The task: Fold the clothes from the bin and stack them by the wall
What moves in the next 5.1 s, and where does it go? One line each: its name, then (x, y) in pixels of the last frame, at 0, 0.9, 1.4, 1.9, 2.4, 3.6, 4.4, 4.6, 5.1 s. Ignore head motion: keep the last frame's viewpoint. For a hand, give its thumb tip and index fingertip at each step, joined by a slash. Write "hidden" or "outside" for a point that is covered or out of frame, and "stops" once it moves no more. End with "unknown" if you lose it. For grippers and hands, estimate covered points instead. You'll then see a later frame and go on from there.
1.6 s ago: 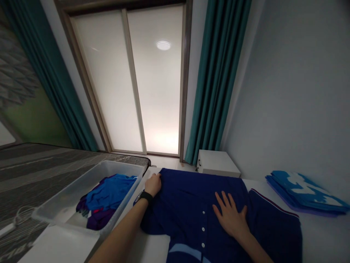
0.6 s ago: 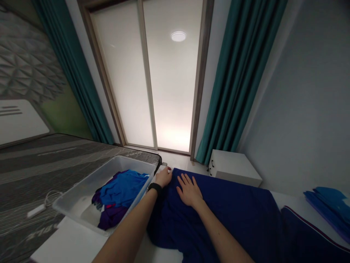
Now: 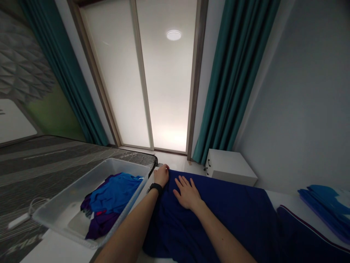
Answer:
left hand: (166, 169)/(169, 169) (185, 188)/(184, 178) (187, 187)/(186, 177) (234, 203)/(231, 196) (242, 202)/(239, 190) (243, 202)/(239, 189) (241, 203)/(237, 190) (229, 191)/(225, 181) (217, 188)/(214, 177)
right hand: (175, 189)/(176, 178) (203, 194)/(203, 183) (225, 201)/(225, 190) (248, 206)/(239, 194) (251, 210)/(253, 199) (256, 196)/(263, 190) (242, 198)/(245, 188) (242, 198)/(246, 188) (233, 190)/(234, 181)

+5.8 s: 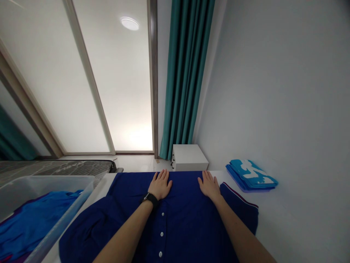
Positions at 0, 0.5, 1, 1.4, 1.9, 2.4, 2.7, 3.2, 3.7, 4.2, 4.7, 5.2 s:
left hand: (171, 181)/(170, 172) (171, 181)/(170, 172) (165, 186)/(166, 179) (157, 207)/(159, 193) (157, 218)/(159, 198) (159, 238)/(161, 214) (159, 244)/(160, 217) (159, 234)/(163, 210) (164, 242)/(165, 213) (165, 256)/(170, 222) outside/(173, 241) outside/(171, 240)
right hand: (199, 178)/(203, 172) (181, 183)/(182, 174) (174, 185)/(176, 176) (171, 190)/(172, 179) (166, 218)/(167, 200) (168, 230)/(161, 213) (172, 227)/(162, 214) (170, 228)/(161, 213) (172, 232)/(163, 223) (173, 232)/(165, 226) (175, 236)/(168, 236) outside/(167, 240)

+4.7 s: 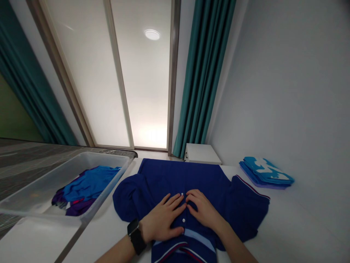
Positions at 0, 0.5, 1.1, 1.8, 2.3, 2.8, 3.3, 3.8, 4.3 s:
left hand: (182, 233)/(189, 206) (184, 246)/(188, 205) (184, 239)/(188, 208) (183, 262)/(190, 219) (179, 225)/(185, 203) (166, 210)/(169, 194) (138, 193)/(145, 188) (124, 193)/(126, 180) (130, 186)/(134, 176)
right hand: (191, 205)/(186, 204) (186, 229)/(185, 207) (186, 240)/(185, 212) (187, 243)/(184, 213) (192, 217)/(186, 205) (190, 212)/(188, 196) (179, 200)/(176, 190) (151, 192)/(146, 189) (153, 188)/(150, 176)

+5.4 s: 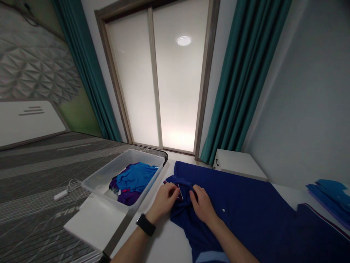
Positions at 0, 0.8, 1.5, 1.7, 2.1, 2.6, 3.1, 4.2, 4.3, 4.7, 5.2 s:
navy blue polo shirt: (223, 210) (223, 210) (225, 212) (225, 212) (226, 212) (223, 211) (240, 219) stops
left hand: (179, 188)/(179, 195) (182, 186)/(178, 192) (172, 186)/(173, 180) (176, 190)/(178, 185) (167, 176)/(173, 172) (159, 166)/(163, 169) (193, 189)/(194, 180) (212, 204)/(207, 187) (210, 204)/(205, 187) (208, 208)/(204, 189) (212, 217)/(209, 197)
right hand: (192, 191)/(190, 196) (189, 198)/(178, 194) (194, 185)/(191, 187) (196, 181)/(193, 182) (194, 179)/(191, 177) (176, 180)/(170, 171) (212, 196)/(210, 185) (256, 207)/(257, 195) (251, 206)/(251, 194) (231, 223)/(228, 204) (233, 229)/(228, 208)

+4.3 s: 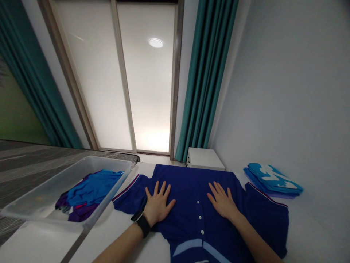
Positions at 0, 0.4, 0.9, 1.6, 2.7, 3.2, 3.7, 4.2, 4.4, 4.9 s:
navy blue polo shirt: (199, 205) (199, 205) (199, 205) (199, 205) (189, 200) (190, 200) (191, 200) (194, 201) (196, 201) (197, 200)
left hand: (174, 200)/(171, 186) (173, 204)/(170, 187) (174, 211)/(174, 194) (158, 205)/(163, 197) (133, 195)/(132, 182) (129, 196)/(133, 188) (131, 194)/(134, 187) (155, 184)/(159, 179) (154, 181)/(160, 179) (150, 184)/(158, 177)
right hand: (207, 194)/(209, 184) (190, 213)/(190, 197) (191, 218)/(189, 200) (188, 213)/(186, 199) (144, 180)/(139, 180) (151, 177)/(145, 174) (155, 177)/(150, 176) (158, 170)/(154, 172) (164, 183)/(159, 175) (179, 192)/(167, 184)

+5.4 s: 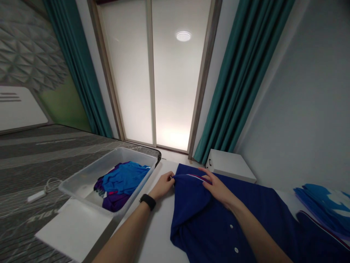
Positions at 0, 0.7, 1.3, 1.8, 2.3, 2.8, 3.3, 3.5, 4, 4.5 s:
navy blue polo shirt: (229, 213) (229, 215) (232, 225) (233, 227) (235, 231) (235, 232) (236, 232) (236, 232) (239, 234) (243, 234)
left hand: (173, 180)/(176, 182) (172, 181)/(175, 179) (177, 236)/(173, 232) (159, 237)/(160, 242) (171, 232)/(172, 220) (153, 214)/(152, 221) (185, 233)/(188, 235) (183, 249)/(186, 242) (182, 239)/(184, 245) (201, 253)/(203, 236)
right hand: (202, 184)/(196, 169) (203, 189)/(201, 175) (198, 237)/(190, 217) (197, 238)/(196, 212) (199, 253)/(196, 252) (206, 241)/(208, 253) (206, 246)/(204, 254) (212, 249)/(208, 255) outside (248, 252)/(238, 256)

